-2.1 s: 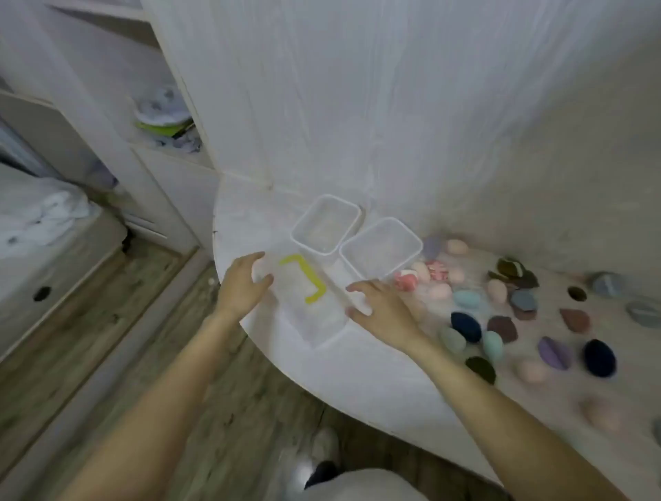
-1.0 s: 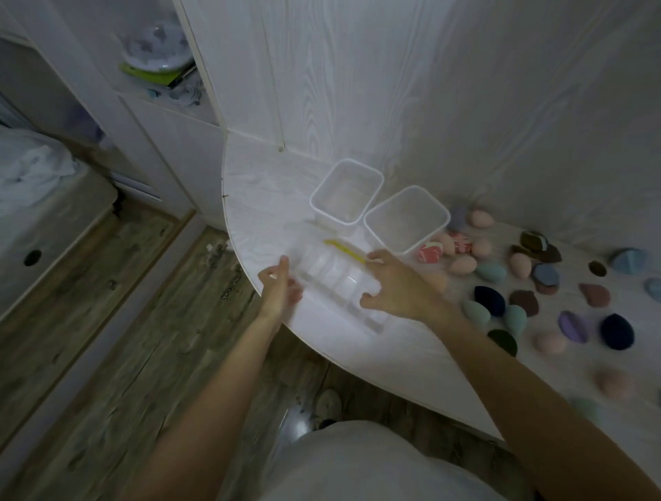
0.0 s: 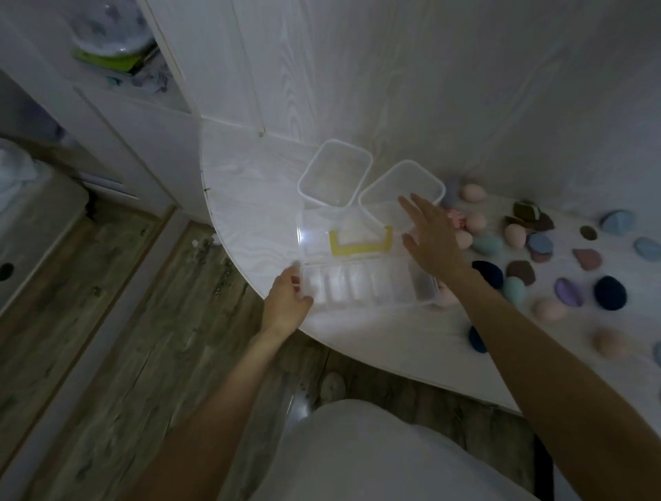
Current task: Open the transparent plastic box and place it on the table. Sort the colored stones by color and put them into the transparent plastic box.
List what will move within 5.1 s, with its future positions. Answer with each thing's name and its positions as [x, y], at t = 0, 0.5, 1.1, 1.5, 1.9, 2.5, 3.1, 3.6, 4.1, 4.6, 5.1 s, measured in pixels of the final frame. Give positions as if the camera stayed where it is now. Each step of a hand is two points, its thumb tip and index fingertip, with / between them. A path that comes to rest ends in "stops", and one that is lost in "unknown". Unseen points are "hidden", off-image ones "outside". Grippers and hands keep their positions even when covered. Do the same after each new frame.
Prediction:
brown flat puff: [521, 272] [521, 272] [533, 275] [542, 265] [459, 261] [411, 277] [408, 282] [405, 283] [412, 285] [410, 278] hidden
purple flat puff: [568, 291] [568, 291] [575, 293] [562, 283] [547, 271] [473, 275] [419, 283] [420, 285] [421, 286] [420, 278] [423, 287]
red and white patterned puff: [456, 219] [456, 219] [456, 219] [456, 219] [456, 219] [456, 219] [456, 219] [456, 219] [456, 219] [454, 220] [434, 263]
left hand: [309, 295]/[296, 267] [428, 272]/[440, 261] [540, 272]/[533, 252] [552, 269]/[548, 263] [460, 263]/[459, 253] [417, 278]/[415, 269] [419, 284]/[416, 277] [425, 294]/[415, 266] [419, 288]/[418, 283] [421, 279]/[413, 268] [428, 291]/[417, 278]
right hand: [404, 236]/[404, 201] [502, 294]/[492, 289] [603, 313]/[588, 292] [587, 290]/[575, 280] [564, 274]/[558, 262] [486, 281]/[481, 263] [424, 285]/[421, 281] [424, 283]/[418, 272] [482, 221]/[473, 216] [462, 217]/[461, 207] [438, 263]/[435, 255]

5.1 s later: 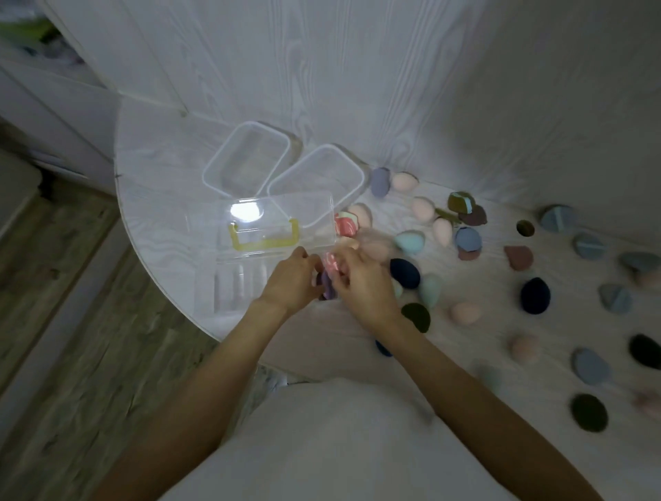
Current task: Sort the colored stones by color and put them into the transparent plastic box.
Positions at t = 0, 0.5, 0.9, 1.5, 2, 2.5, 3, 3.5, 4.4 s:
red and white patterned puff: [333, 263] [336, 282] [334, 282] [328, 288] stops
red puff with white rim: [346, 224] [346, 224] [346, 224] [346, 224] [352, 220] [332, 271] [331, 280] [334, 280] [330, 290]
left hand: [328, 292]/[320, 277] [332, 294]/[325, 276] [329, 292]/[327, 263] [332, 290]/[329, 263] [323, 295]/[317, 276] [325, 291]/[320, 276] [323, 281]/[326, 272] [330, 286]/[324, 275] [319, 298]/[324, 265]
right hand: [332, 264]/[333, 254] [331, 284]/[332, 274] [331, 279]/[330, 272] [371, 225]/[365, 220] [350, 220]/[356, 220] [327, 271]/[334, 262] [329, 276]/[328, 263] [331, 280]/[331, 262] [326, 291]/[328, 276]

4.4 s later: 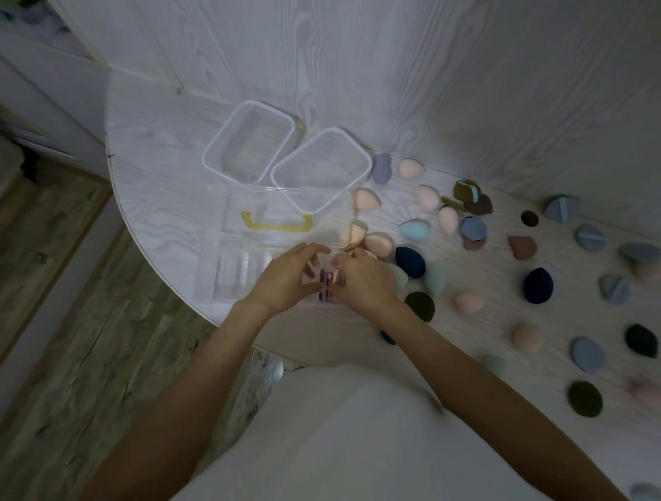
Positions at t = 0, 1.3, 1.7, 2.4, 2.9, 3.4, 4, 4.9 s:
olive puff with beige ribbon: [452, 204] [452, 204] [465, 207] [379, 228] [303, 266] [297, 282] [296, 277] [311, 268]
olive puff with light blue ribbon: [467, 191] [467, 191] [469, 198] [447, 232] [353, 274] [320, 269] [300, 276] [317, 269]
left hand: [326, 286]/[330, 252] [451, 222]/[450, 206] [458, 217]/[444, 218] [372, 225]/[370, 216] [304, 270]/[304, 256] [301, 286]/[301, 272] [305, 288]/[299, 259] [316, 272]/[313, 261]
right hand: [331, 279]/[334, 264] [495, 221]/[489, 202] [469, 214]/[465, 199] [447, 241]/[453, 233] [362, 279]/[362, 259] [327, 275]/[325, 256] [313, 279]/[309, 271] [459, 210]/[450, 203]

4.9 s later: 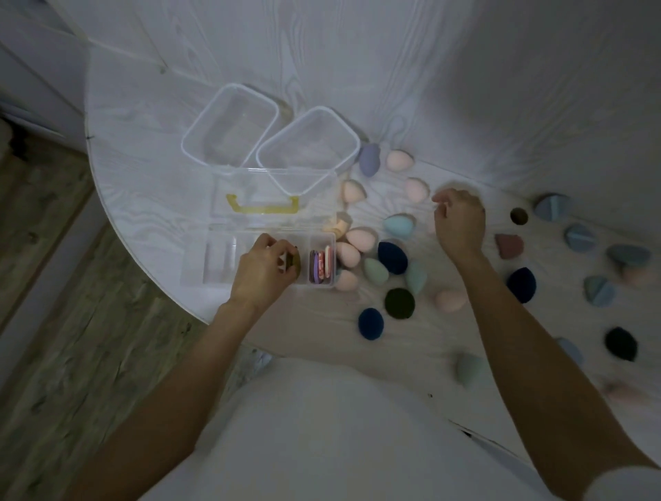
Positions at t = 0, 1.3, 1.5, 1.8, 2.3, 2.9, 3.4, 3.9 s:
left hand: [296, 265]/[293, 253] [296, 267]/[291, 256] [294, 266]/[291, 254] [292, 265]/[293, 251] [294, 264]/[291, 250] [299, 241]/[300, 237] [466, 264]/[474, 243] [465, 238]/[455, 227]
right hand: [446, 206]/[438, 198] [307, 254]/[304, 249] [301, 262]/[300, 254] [298, 272]/[299, 251] [299, 259]/[303, 253] [321, 277]/[318, 269] [549, 326]/[541, 312] [524, 246]/[539, 228]

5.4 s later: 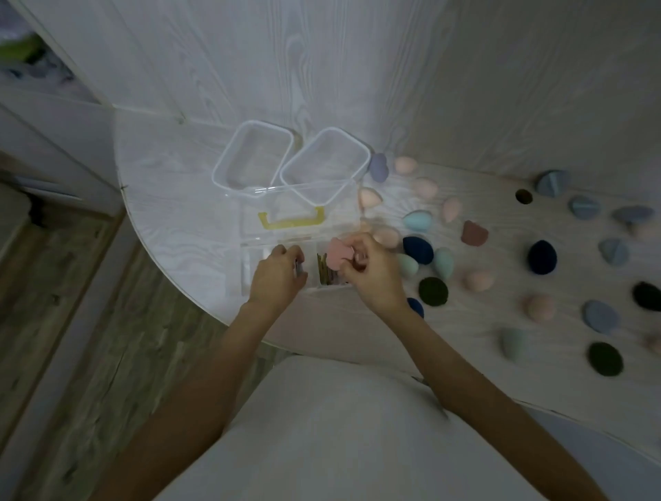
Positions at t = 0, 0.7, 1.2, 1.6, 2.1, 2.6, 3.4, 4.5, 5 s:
dusty pink teardrop puff: [340, 254] [306, 274] stops
dusty pink flat puff: [474, 233] [474, 233] [474, 233] [474, 233] [474, 233] [481, 238] [433, 247] [302, 260] [302, 274]
light blue teardrop puff with ribbon: [585, 207] [585, 207] [585, 207] [585, 207] [585, 207] [585, 204] [503, 250] [369, 273] [353, 272]
left hand: [302, 270]/[298, 261] [306, 278]/[297, 254] [300, 284]/[292, 262] [349, 253]/[353, 241] [474, 249]/[487, 234] [494, 234]/[477, 235] [438, 250]/[433, 246] [302, 256]/[305, 253] [308, 277]/[306, 269]
right hand: [343, 261]/[343, 244] [315, 269]/[313, 268] [311, 270]/[304, 268] [396, 260]/[385, 254] [564, 285]/[559, 267] [590, 212]/[586, 199] [516, 254]/[522, 236] [376, 271]/[381, 252] [360, 274]/[363, 255]

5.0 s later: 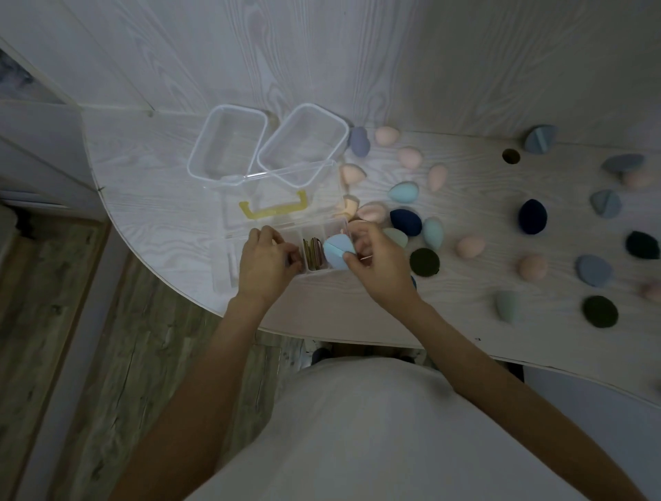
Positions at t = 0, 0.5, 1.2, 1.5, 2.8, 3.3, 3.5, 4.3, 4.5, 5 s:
light blue teardrop puff with ribbon: [339, 251] [291, 247] [295, 257] [295, 257] [294, 266] [319, 264] hidden hidden hidden hidden
dark olive green sponge: [600, 311] [600, 311] [600, 311] [600, 311] [600, 311] [600, 311] [600, 311] [600, 311] [601, 312] [589, 267]
blackish green sponge: [642, 245] [642, 245] [642, 245] [642, 245] [642, 245] [642, 245] [642, 245] [642, 245] [642, 245] [659, 228]
left hand: [297, 261]/[294, 253] [289, 263]/[286, 252] [298, 269]/[289, 246] [297, 281]/[290, 254] [296, 276]/[294, 238] [457, 236]/[461, 225] [562, 279]/[571, 264] [604, 325]/[616, 301] [605, 322]/[613, 298] [600, 276]/[602, 254]
right hand: [347, 251]/[348, 233] [291, 244]/[294, 231] [293, 262]/[294, 245] [291, 264]/[297, 243] [303, 256]/[301, 255] [490, 278]/[498, 246] [624, 340]/[632, 318] outside outside [658, 236]/outside

